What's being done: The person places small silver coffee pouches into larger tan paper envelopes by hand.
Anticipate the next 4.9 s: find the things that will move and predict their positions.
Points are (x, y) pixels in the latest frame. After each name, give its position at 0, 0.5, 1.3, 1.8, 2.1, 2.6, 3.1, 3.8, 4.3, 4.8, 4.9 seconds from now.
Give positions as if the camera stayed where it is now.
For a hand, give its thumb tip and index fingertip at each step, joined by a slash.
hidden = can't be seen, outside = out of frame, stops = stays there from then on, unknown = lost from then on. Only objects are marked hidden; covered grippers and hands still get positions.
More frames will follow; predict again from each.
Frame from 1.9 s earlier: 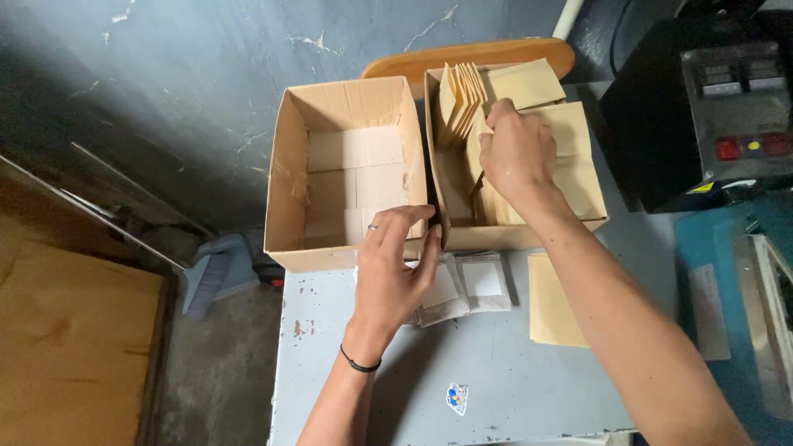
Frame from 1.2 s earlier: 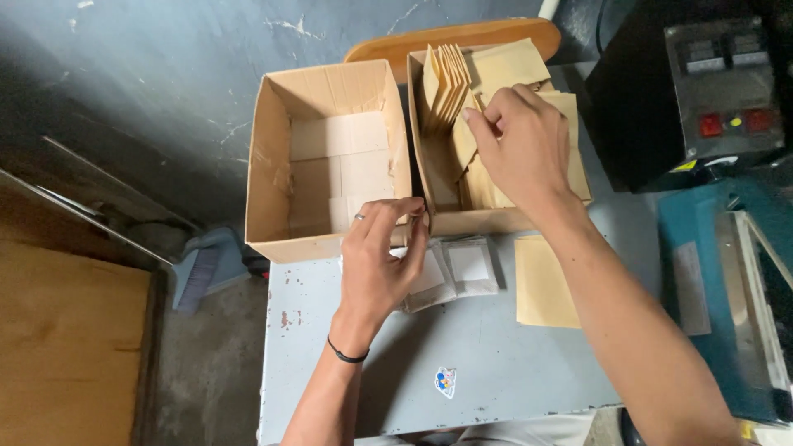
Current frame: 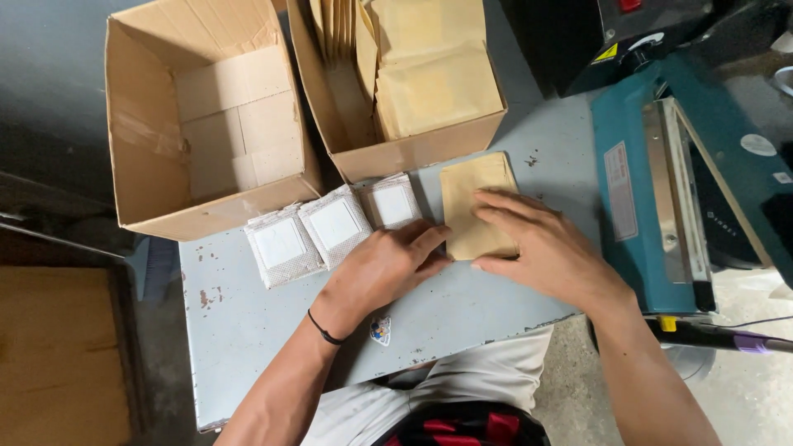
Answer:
tan paper envelope: (478, 206) (479, 206) (368, 155) (298, 159) (326, 112) (315, 117) (308, 119) (329, 127) (326, 132) (325, 150) (322, 151)
left hand: (441, 261)/(449, 232) (444, 253)/(455, 242) (296, 169)/(287, 166) (168, 157)/(189, 161) (275, 165)/(267, 143) (314, 172)/(305, 150) (301, 165)/(304, 158) (239, 151)/(227, 135) (237, 148)/(244, 147) (230, 149)/(241, 150) (220, 147)/(236, 151)
right hand: (479, 265)/(477, 218) (479, 259)/(474, 222) (402, 136)/(406, 147) (331, 133)/(342, 138) (358, 132)/(369, 133) (321, 160)/(305, 146) (316, 167)/(304, 147) (369, 135)/(364, 125) (376, 123)/(363, 124) (361, 129)/(365, 147) (364, 127)/(368, 148)

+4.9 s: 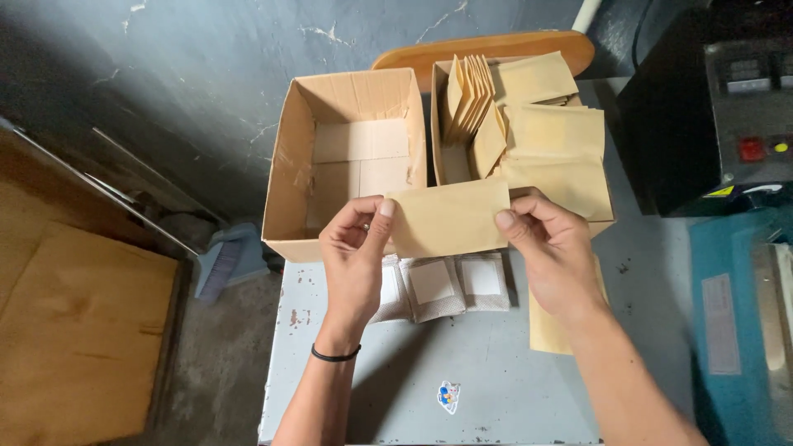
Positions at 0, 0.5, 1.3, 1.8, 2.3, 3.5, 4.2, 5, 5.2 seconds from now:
tan paper envelope: (446, 218) (468, 205) (397, 233) (394, 232) (390, 229) (376, 221) (367, 215) (356, 211) (356, 210)
silver coffee pouch: (432, 285) (432, 285) (432, 285) (432, 285) (432, 285) (431, 286) (432, 286) (443, 260) (438, 261)
left hand: (388, 203)/(396, 208) (410, 215)/(410, 222) (357, 201)/(357, 184) (345, 201)/(369, 184) (360, 197)/(395, 172) (362, 198)/(343, 167) (348, 192)/(339, 165) (330, 190)/(320, 162) (332, 189)/(320, 161)
right hand: (503, 212)/(500, 229) (524, 203)/(522, 215) (438, 251)/(438, 255) (423, 266)/(418, 266) (421, 277)/(416, 267) (421, 306)/(463, 263) (436, 290)/(444, 266) (441, 235)/(433, 240) (436, 251)/(422, 253)

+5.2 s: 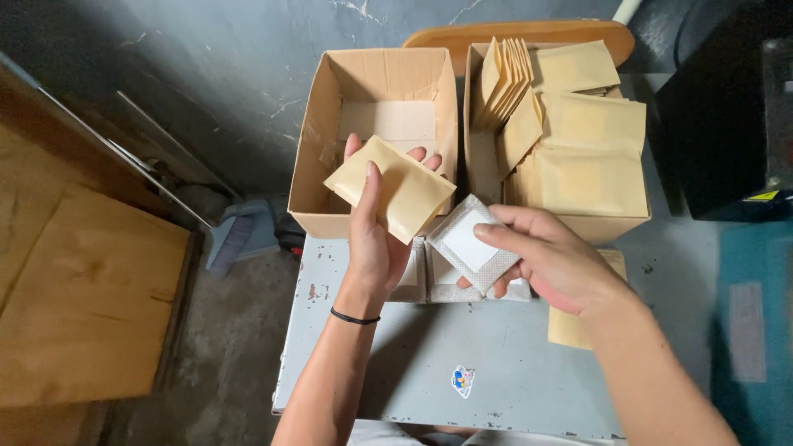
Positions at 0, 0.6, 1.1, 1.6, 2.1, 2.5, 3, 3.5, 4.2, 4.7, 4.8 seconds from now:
tan paper envelope: (390, 187) (402, 187) (407, 192) (414, 194) (417, 195) (423, 198) (425, 199) (424, 197) (431, 198) (441, 201) (443, 202)
silver coffee pouch: (475, 243) (491, 237) (488, 242) (485, 250) stops
left hand: (371, 162)/(356, 135) (384, 166)/(362, 135) (391, 170)/(365, 135) (400, 174)/(375, 135) (404, 174)/(380, 136) (411, 178)/(387, 136) (418, 180)/(392, 135) (420, 179)/(391, 133) (425, 183)/(404, 133) (437, 183)/(458, 149) (440, 185)/(461, 149)
right hand: (470, 233)/(454, 235) (479, 245)/(473, 237) (471, 249)/(467, 247) (470, 253)/(465, 257) (466, 255)/(467, 261) (466, 256)/(463, 263) (469, 257)/(467, 258) (467, 254)/(468, 258) (473, 256)/(473, 256) stops

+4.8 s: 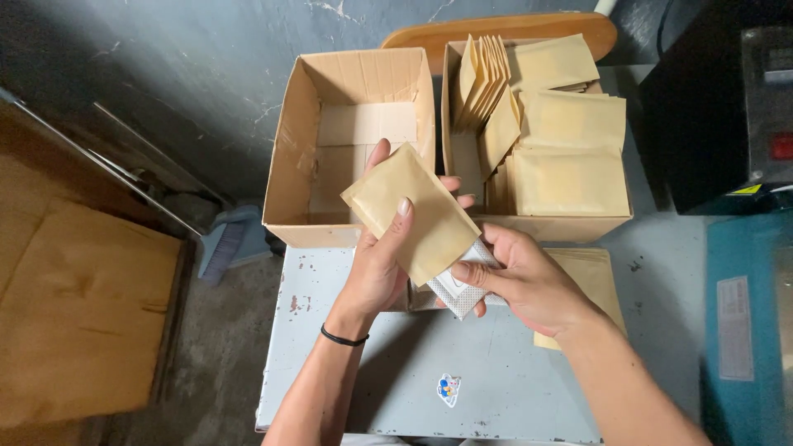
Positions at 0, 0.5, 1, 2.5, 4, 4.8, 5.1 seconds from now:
tan paper envelope: (410, 213) (440, 185) (388, 206) (382, 209) (389, 210) (475, 174) (472, 174)
silver coffee pouch: (455, 266) (496, 240) (428, 252) (405, 256) hidden hidden hidden
left hand: (405, 196)/(427, 157) (416, 202)/(371, 139) (359, 178)/(410, 154) (354, 185)/(361, 150) (368, 186)/(378, 157) (468, 229)/(467, 235) (467, 226)/(467, 235)
right hand: (450, 267)/(448, 260) (484, 239)/(498, 228) (467, 249)/(445, 253) (429, 255)/(418, 254) (446, 237)/(425, 242) (482, 218)/(480, 240) (479, 217)/(482, 246)

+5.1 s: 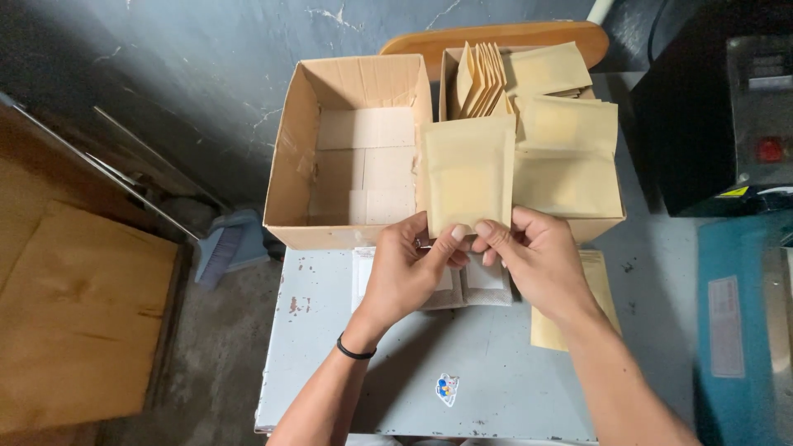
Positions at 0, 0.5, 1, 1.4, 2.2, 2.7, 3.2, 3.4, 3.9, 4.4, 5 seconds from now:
tan paper envelope: (470, 176) (469, 179) (456, 183) (456, 184) (463, 195) (487, 235) (492, 193) (510, 100) (486, 128) (493, 136) (494, 135)
left hand: (465, 226)/(465, 235) (462, 226)/(464, 232) (462, 222)/(461, 238) (462, 222)/(464, 240) (471, 228)/(468, 229) (462, 241)/(447, 225) (416, 200)/(414, 199) (390, 194)/(390, 192) (416, 208)/(416, 194) (421, 210)/(422, 199) (527, 296)/(536, 286)
right hand: (476, 218)/(479, 246) (484, 221)/(485, 247) (479, 222)/(481, 252) (480, 223)/(483, 253) (480, 225)/(485, 242) (514, 207)/(522, 221) (520, 176)/(528, 191) (535, 106)/(537, 108) (491, 127)/(503, 94) (502, 102)/(524, 104) (557, 286)/(562, 274)

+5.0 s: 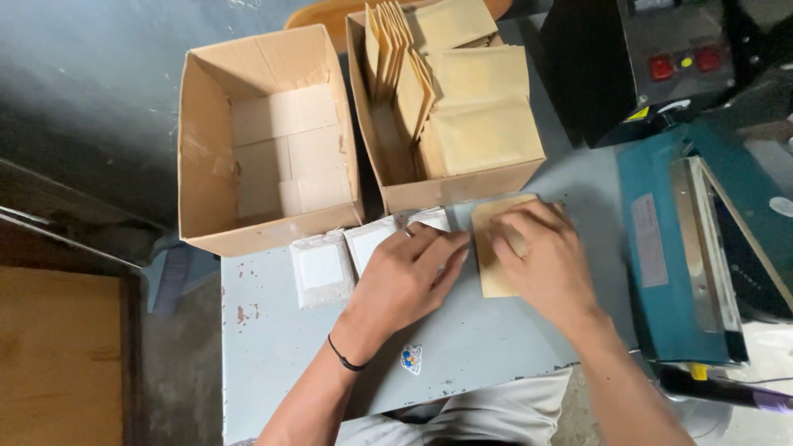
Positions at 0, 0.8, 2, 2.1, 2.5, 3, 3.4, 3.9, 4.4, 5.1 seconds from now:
tan paper envelope: (502, 245) (524, 238) (518, 236) (525, 232) (410, 194) (354, 131) (344, 139) (356, 142) (350, 147) (334, 154)
left hand: (461, 251)/(467, 239) (497, 305)/(495, 260) (492, 269)/(487, 249) (464, 242)/(456, 224) (351, 183)/(360, 185) (357, 191)/(355, 164) (382, 198)/(371, 178) (382, 194)/(377, 184) (376, 193)/(378, 188) (388, 200)/(390, 190)
right hand: (493, 235)/(496, 223) (499, 262)/(552, 204) (540, 231)/(539, 229) (550, 221)/(545, 224) (433, 210)/(444, 204) (403, 144)/(400, 148) (390, 181)/(371, 171) (396, 189)/(381, 179) (386, 198)/(378, 181) (407, 184)/(401, 172)

